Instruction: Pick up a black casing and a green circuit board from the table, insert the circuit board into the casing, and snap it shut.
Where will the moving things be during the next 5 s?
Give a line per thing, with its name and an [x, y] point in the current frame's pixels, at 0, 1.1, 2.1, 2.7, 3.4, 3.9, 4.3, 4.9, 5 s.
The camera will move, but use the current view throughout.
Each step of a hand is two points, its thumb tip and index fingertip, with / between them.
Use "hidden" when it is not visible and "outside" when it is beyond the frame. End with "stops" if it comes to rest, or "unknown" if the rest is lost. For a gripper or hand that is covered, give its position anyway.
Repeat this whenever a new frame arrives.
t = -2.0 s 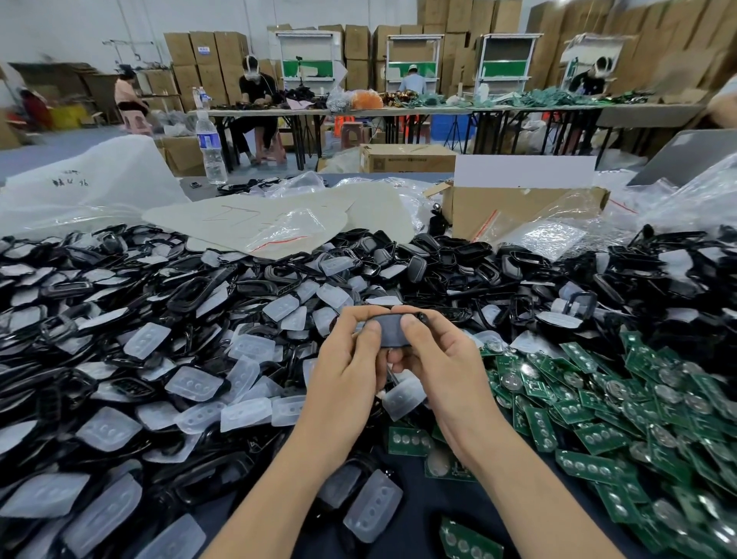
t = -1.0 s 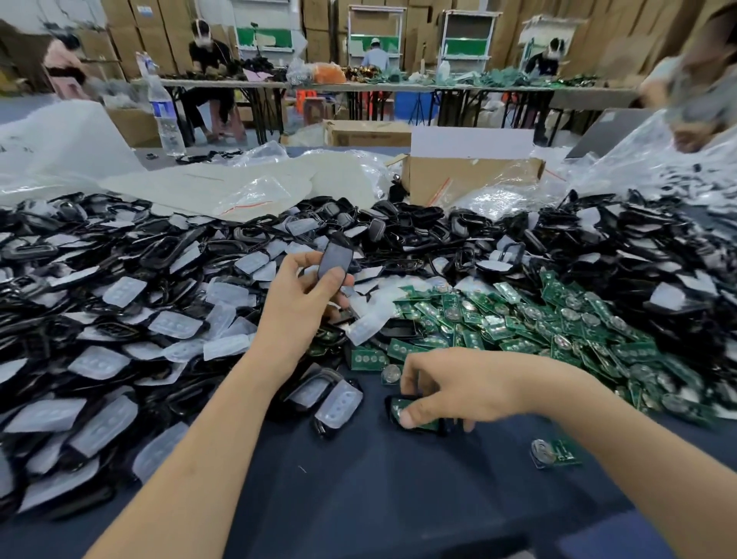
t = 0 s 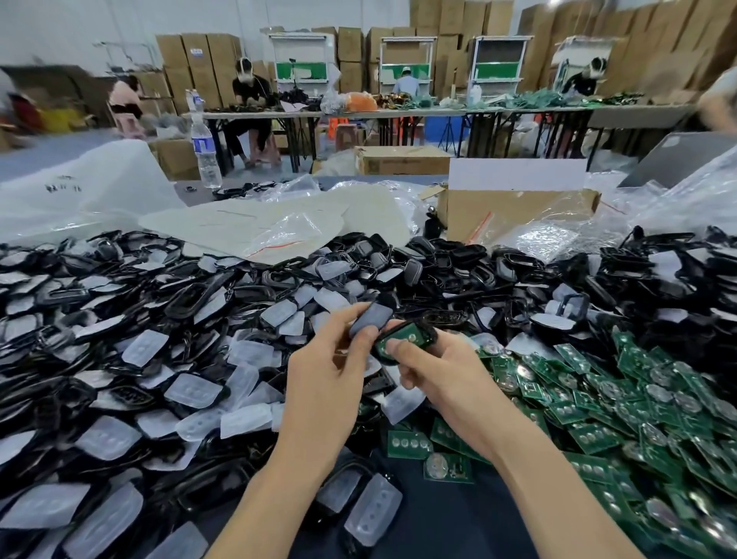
black casing half with grey button pad: [372, 317] [382, 324] [403, 328] stops
left hand: [372, 325]/[376, 303] [374, 339]/[382, 300] [397, 342]/[400, 328] [400, 342]/[400, 329] [397, 349]/[386, 347] [405, 350]/[401, 329] [395, 344]/[392, 335] [392, 340]/[389, 334] [384, 338]/[389, 332]
right hand: [385, 343]/[382, 345] [384, 338]/[376, 342] [413, 318]/[387, 322] [411, 319]/[385, 322] [413, 317]/[382, 339] [422, 311]/[385, 337] [421, 310]/[397, 344] [409, 316]/[372, 337] [414, 312]/[370, 336]

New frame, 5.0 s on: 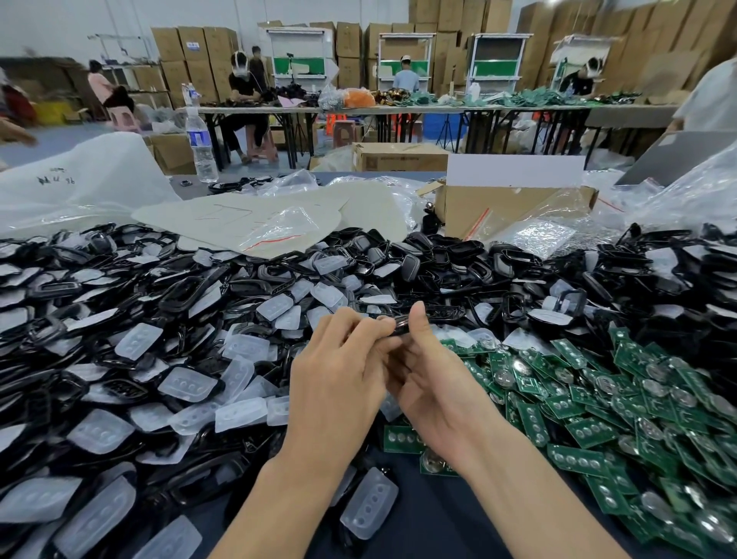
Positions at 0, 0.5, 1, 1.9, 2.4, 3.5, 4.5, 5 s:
black casing half with grey button pad: [398, 326] [406, 325] [390, 324] [389, 321] [388, 320] [382, 324] [373, 325] [376, 330]
black casing half with green circuit board: [401, 328] [409, 327] [392, 326] [391, 325] [390, 324] [385, 326] [378, 327] [378, 332]
left hand: [382, 331]/[386, 326] [383, 330]/[387, 328] [352, 329]/[371, 316] [367, 320]/[384, 309] [371, 318]/[383, 309] [378, 330]/[386, 315] [372, 322]/[386, 315] [366, 306]/[380, 313]
right hand: [412, 305]/[368, 330] [405, 328]/[392, 311] [382, 330]/[380, 310] [399, 322]/[390, 310] [398, 316]/[394, 308] [407, 318]/[375, 296] [394, 320]/[362, 302] [384, 328]/[374, 307]

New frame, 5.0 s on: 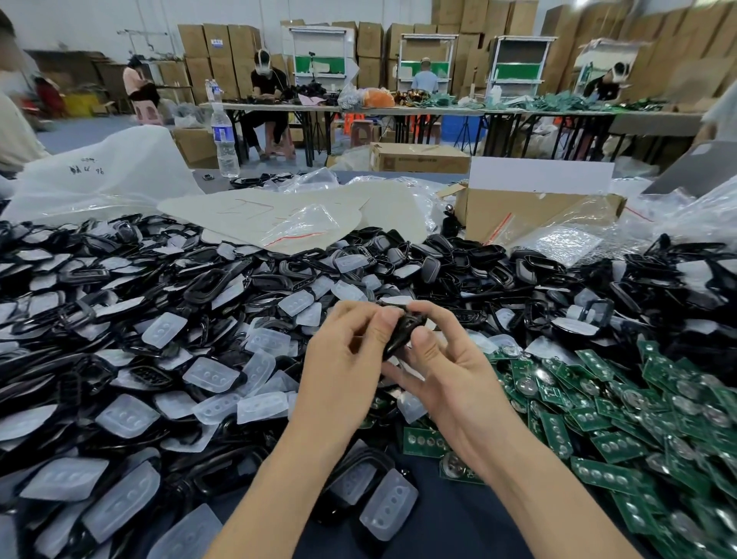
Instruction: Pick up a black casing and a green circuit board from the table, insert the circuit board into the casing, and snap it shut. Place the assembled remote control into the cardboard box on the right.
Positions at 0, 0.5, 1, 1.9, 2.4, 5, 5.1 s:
black casing half with grey button pad: [402, 331] [418, 322] [407, 325] [405, 313] [416, 325] hidden hidden
black casing half with green circuit board: [404, 333] [420, 325] [410, 328] [408, 316] [416, 327] hidden hidden
left hand: [393, 306]/[406, 314] [399, 327]/[414, 306] [390, 324]/[394, 309] [397, 321]/[412, 303] [402, 332]/[412, 325] [271, 323]/[285, 311] [258, 313]/[266, 305]
right hand: [411, 329]/[401, 308] [434, 312]/[385, 313] [421, 318]/[390, 305] [426, 319]/[401, 303] [425, 322]/[421, 320] unknown

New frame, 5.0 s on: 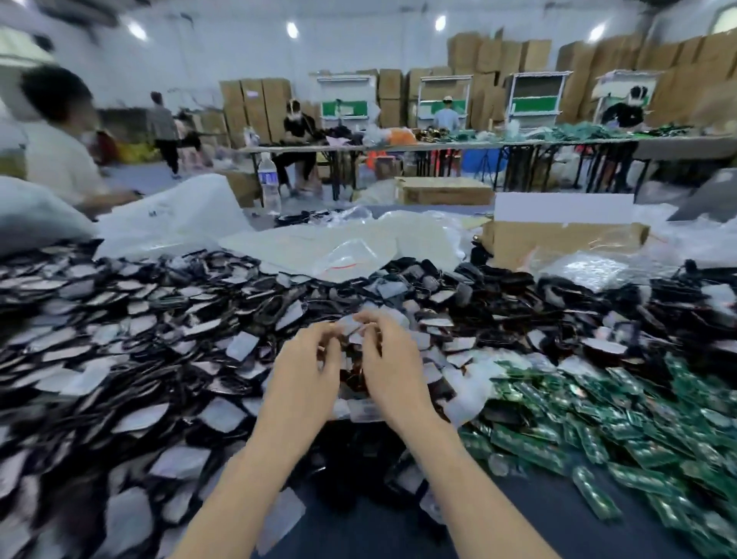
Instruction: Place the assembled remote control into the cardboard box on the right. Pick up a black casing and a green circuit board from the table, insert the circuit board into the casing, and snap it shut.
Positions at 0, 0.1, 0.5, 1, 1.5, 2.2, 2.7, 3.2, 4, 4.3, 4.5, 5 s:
black casing half with grey button pad: hidden hidden hidden hidden hidden hidden hidden [233, 273] [384, 295] [431, 338] [430, 338] [435, 344]
left hand: [333, 339]/[344, 329] [319, 331]/[324, 325] [263, 290]/[261, 287] [309, 288]/[311, 287] [234, 268]/[238, 270] [237, 266]/[236, 268] [248, 268]/[252, 266] [230, 272]/[237, 266] [373, 295]/[378, 282] [423, 339]/[444, 328] [419, 338]/[438, 323] [424, 343]/[449, 327]

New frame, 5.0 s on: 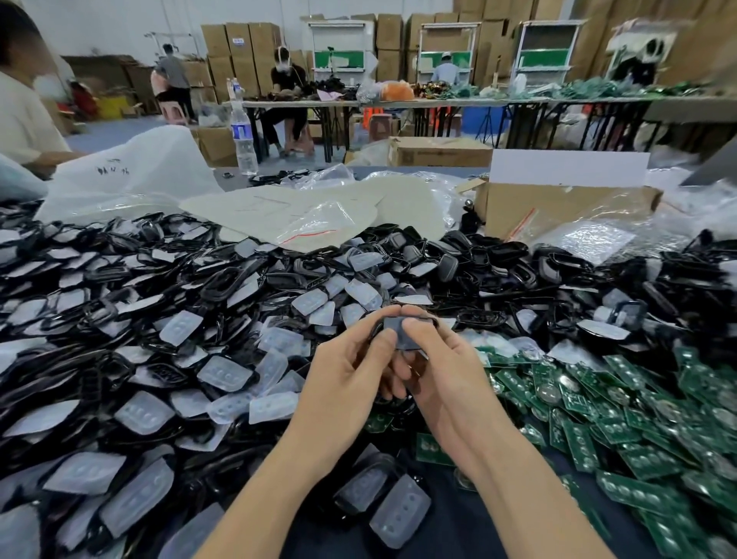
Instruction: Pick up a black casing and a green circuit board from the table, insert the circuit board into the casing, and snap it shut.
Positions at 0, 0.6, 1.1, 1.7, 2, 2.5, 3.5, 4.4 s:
black casing half with grey button pad: [405, 332] [410, 337] [427, 338] [414, 342] [411, 343] [415, 345] [396, 346] [384, 331]
left hand: [391, 331]/[422, 313] [378, 331]/[397, 299] [400, 365]/[423, 335] [374, 351]/[395, 330] [366, 349]/[387, 334] [402, 370]/[427, 357] [379, 334]/[391, 327] [359, 324]/[378, 319]
right hand: [396, 320]/[386, 320] [402, 324]/[400, 319] [408, 321]/[416, 323] [404, 326]/[411, 330] [403, 328]/[409, 332] [407, 328]/[412, 333] [392, 331]/[389, 331] [398, 326]/[380, 315]

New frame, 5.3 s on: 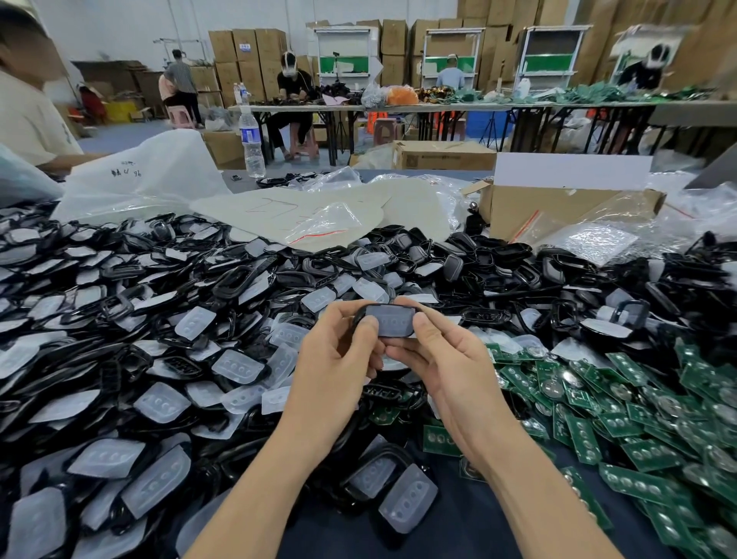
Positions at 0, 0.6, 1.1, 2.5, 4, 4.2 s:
black casing half with grey button pad: [388, 320] [393, 323] [388, 327] [389, 329] [401, 324] [404, 325]
left hand: [370, 319]/[380, 312] [374, 318]/[389, 307] [369, 322]/[387, 310] [379, 325]/[388, 319] [377, 323]/[389, 313] [381, 327]/[396, 323]
right hand: [416, 316]/[393, 302] [412, 318]/[395, 306] [402, 324]/[390, 309] [406, 324]/[393, 312] [406, 321]/[406, 312] [409, 322]/[407, 313]

